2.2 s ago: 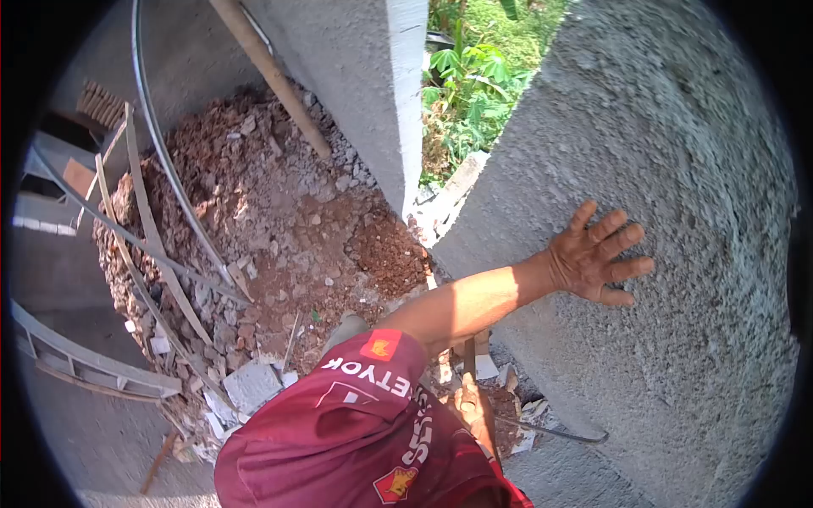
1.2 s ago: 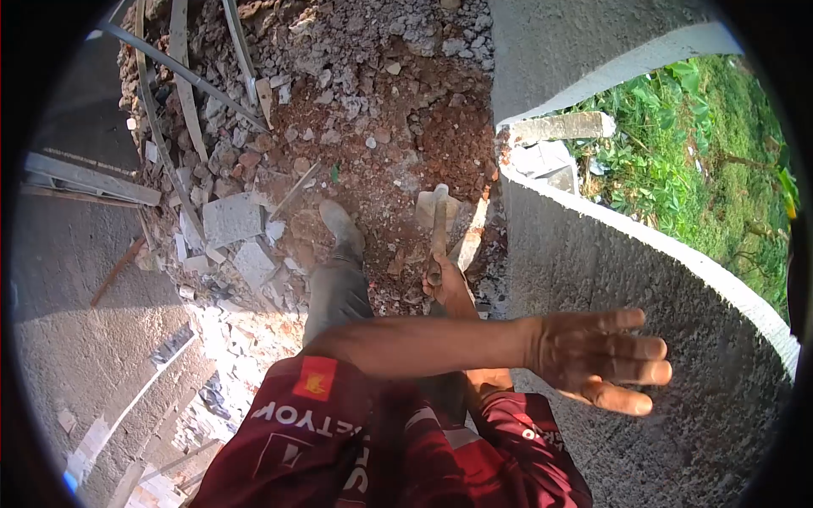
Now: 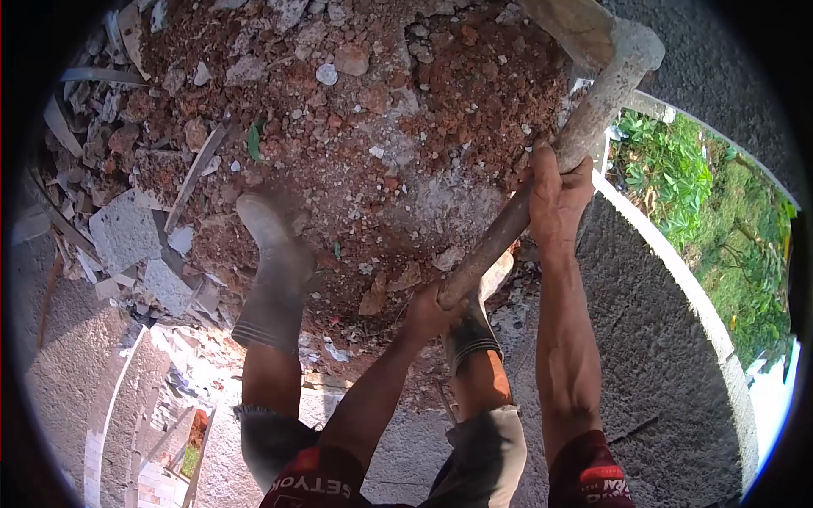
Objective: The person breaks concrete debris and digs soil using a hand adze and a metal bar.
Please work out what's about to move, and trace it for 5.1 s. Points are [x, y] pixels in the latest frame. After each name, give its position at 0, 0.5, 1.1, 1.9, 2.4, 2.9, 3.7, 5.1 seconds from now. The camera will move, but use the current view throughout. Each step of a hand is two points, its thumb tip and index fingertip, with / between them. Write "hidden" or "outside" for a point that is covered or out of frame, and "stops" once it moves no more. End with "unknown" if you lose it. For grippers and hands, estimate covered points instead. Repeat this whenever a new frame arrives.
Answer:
wooden-handled hoe (adze): [540, 182] [507, 126] [510, 121] [341, 242] [350, 184] [528, 145] [497, 205] [540, 164]
left hand: [465, 304]/[448, 283] [484, 223]/[470, 214] [484, 252]/[468, 244] [237, 371]/[224, 336] [241, 359]/[227, 343] [521, 251]/[508, 243] [467, 360]/[442, 337] [538, 264]/[520, 255]
right hand: [540, 144]/[550, 149] [511, 67]/[526, 76] [501, 84]/[506, 96] [401, 165]/[397, 171] [255, 206]/[298, 177] [520, 91]/[536, 96] [495, 166]/[495, 174] [526, 101]/[547, 104]

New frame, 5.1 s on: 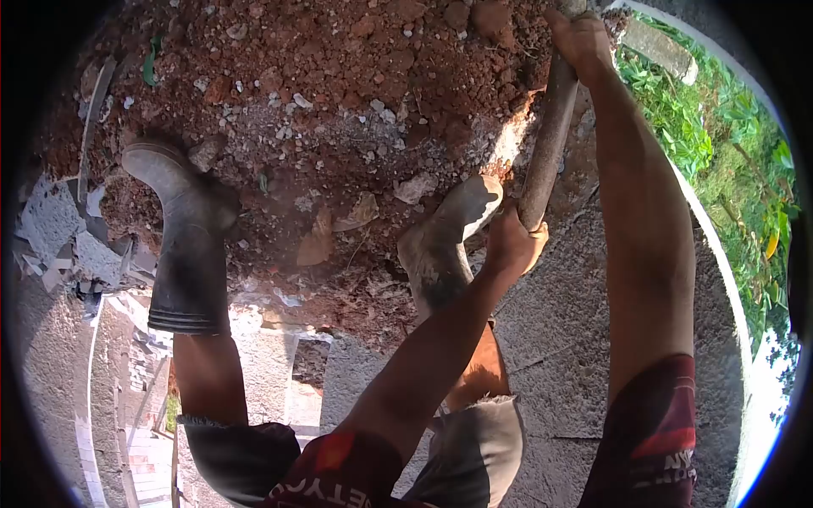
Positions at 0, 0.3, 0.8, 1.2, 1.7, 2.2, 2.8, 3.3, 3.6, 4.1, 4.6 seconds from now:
wooden-handled hoe (adze): [560, 95] [554, 127] [475, 174] [90, 244] [480, 17] [458, 119] [247, 244] outside [541, 63] [477, 165] [128, 280]
left hand: [541, 223]/[518, 207] [539, 278]/[515, 258] [389, 389]/[352, 354] [132, 467]/[119, 465] [380, 173]/[360, 153] [476, 351]/[459, 335] [210, 488]/[189, 458] [182, 383]/[157, 355] [485, 231]/[456, 204] [437, 378]/[395, 355] [158, 507]/[132, 454]
right hand: [550, 15]/[574, 27] [534, 47]/[557, 61] [480, 101]/[484, 112] [41, 339]/[60, 283] outside [443, 93]/[432, 73] [277, 132]/[319, 133] unknown

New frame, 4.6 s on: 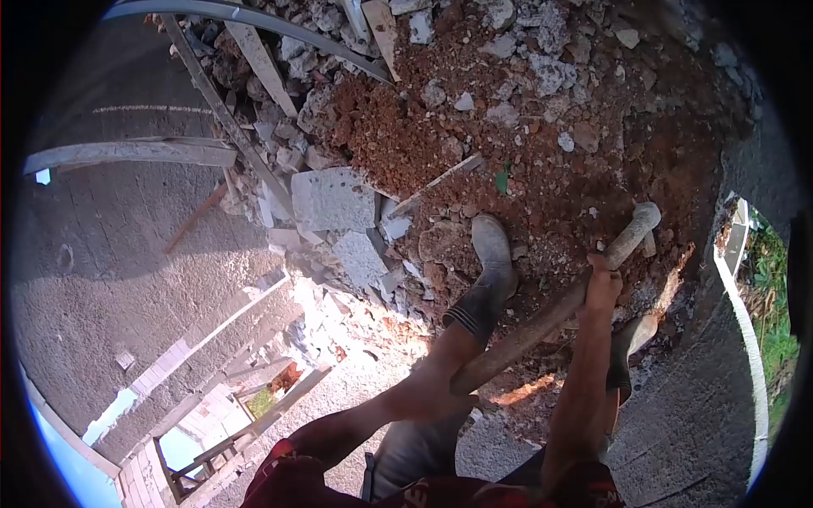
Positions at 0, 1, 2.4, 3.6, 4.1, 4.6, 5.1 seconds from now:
wooden-handled hoe (adze): [572, 298] [657, 235] [662, 254] [549, 299] [669, 243] [639, 297] [464, 312]
left hand: [475, 400]/[459, 373] [632, 315]/[625, 300] [598, 348]/[587, 337] [438, 412]/[422, 393] [597, 325]/[586, 311] [618, 402]/[606, 405] [368, 435]/[352, 424]
right hand: [591, 254]/[588, 257] [660, 189]/[674, 190] [671, 219]/[683, 213] [549, 285]/[558, 284] [681, 202]/[692, 201] [631, 271]/[646, 268] [464, 328]/[482, 316]

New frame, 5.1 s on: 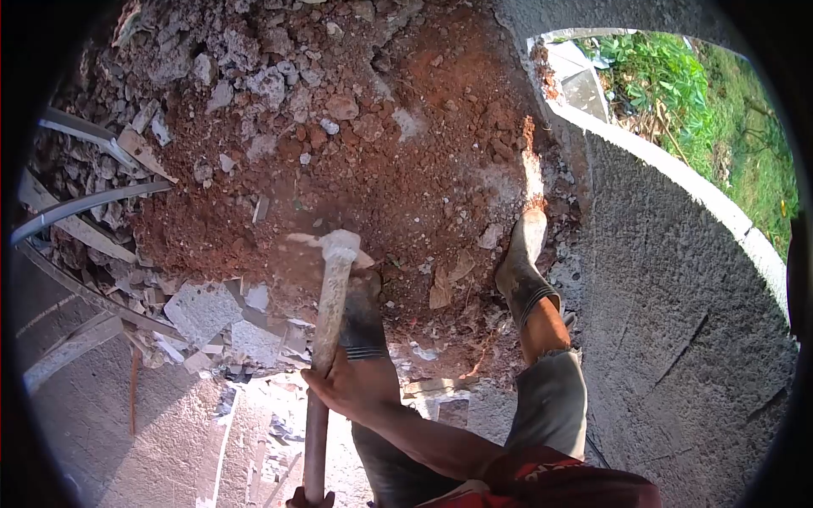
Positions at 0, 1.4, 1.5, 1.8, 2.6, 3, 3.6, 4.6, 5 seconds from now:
wooden-handled hoe (adze): [327, 343] [293, 347] [252, 358] [215, 334] [203, 446] [255, 415] [219, 398] stops
left hand: [334, 490]/[317, 488] [310, 488]/[298, 487] [303, 498]/[297, 500] [238, 461]/[242, 448] outside/[223, 495] [213, 440]/[216, 436] [217, 450]/[221, 427] unknown
right hand: [312, 363]/[329, 340] [273, 379]/[291, 354] [242, 411]/[250, 381] [473, 302]/[485, 294] [624, 379]/[630, 351] [677, 417]/[691, 382] [638, 426]/[653, 393] unknown

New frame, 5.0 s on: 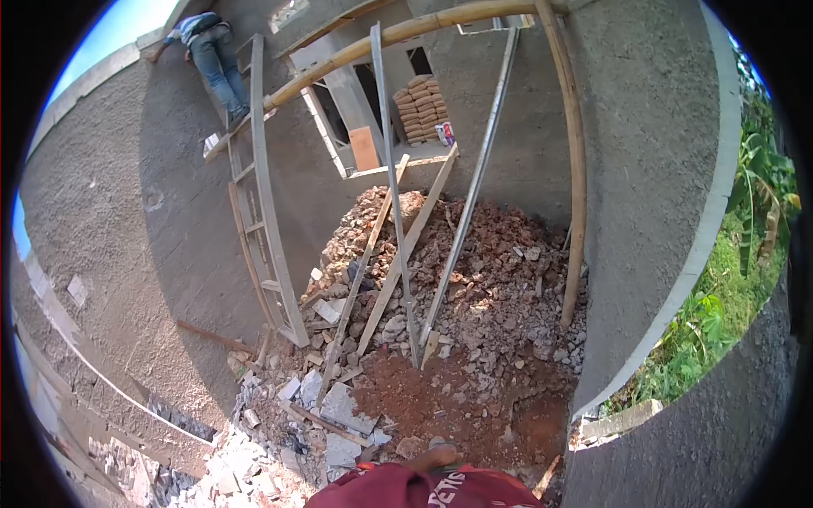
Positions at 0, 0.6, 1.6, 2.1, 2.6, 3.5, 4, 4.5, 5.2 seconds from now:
ribbed metal bar with hooked end: outside outside outside outside outside [551, 473] [543, 464] [538, 479] [556, 470]
left hand: [464, 456]/[455, 453] [467, 436]/[463, 433] [485, 455]/[483, 452] unknown
right hand: [540, 505]/outside outside unknown

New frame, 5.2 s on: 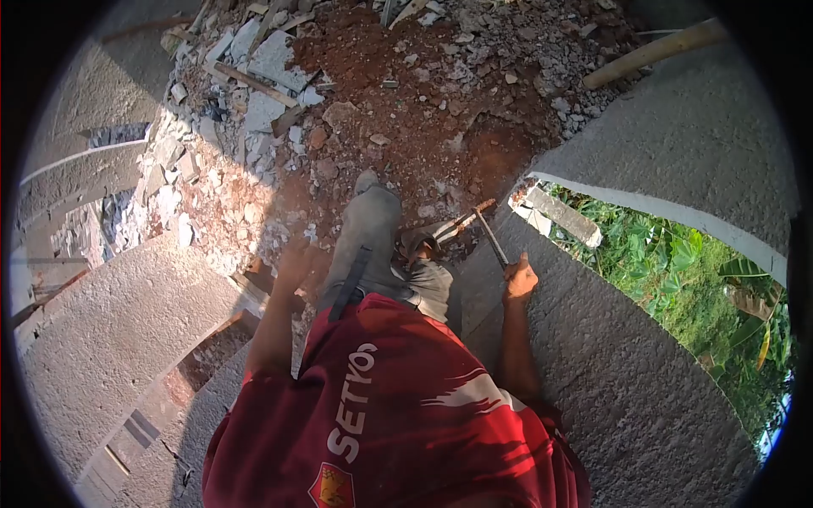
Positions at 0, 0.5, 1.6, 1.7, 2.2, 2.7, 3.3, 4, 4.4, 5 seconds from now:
ribbed metal bar with hooked end: [493, 239] [471, 211] [447, 175] [452, 180] [482, 185] [478, 181] [459, 233] [442, 219] [423, 229] [477, 225]
left hand: [318, 246]/[309, 239] [341, 199]/[325, 191] [317, 179]/[313, 172] [320, 182]/[314, 173] [349, 166]/[339, 146] [447, 201]/[447, 191] [479, 241]/[468, 233] [458, 210]/[453, 206] [451, 224]/[440, 221] [495, 242]/[483, 240]
right hand: [525, 253]/[513, 273] [512, 227]/[497, 244] [489, 188]/[469, 197] [496, 196]/[478, 204] [532, 199]/[513, 212] [518, 179]/[493, 171] [472, 277]/[456, 271] [456, 258]/[445, 250] [396, 288]/[396, 281] [481, 293]/[474, 276]

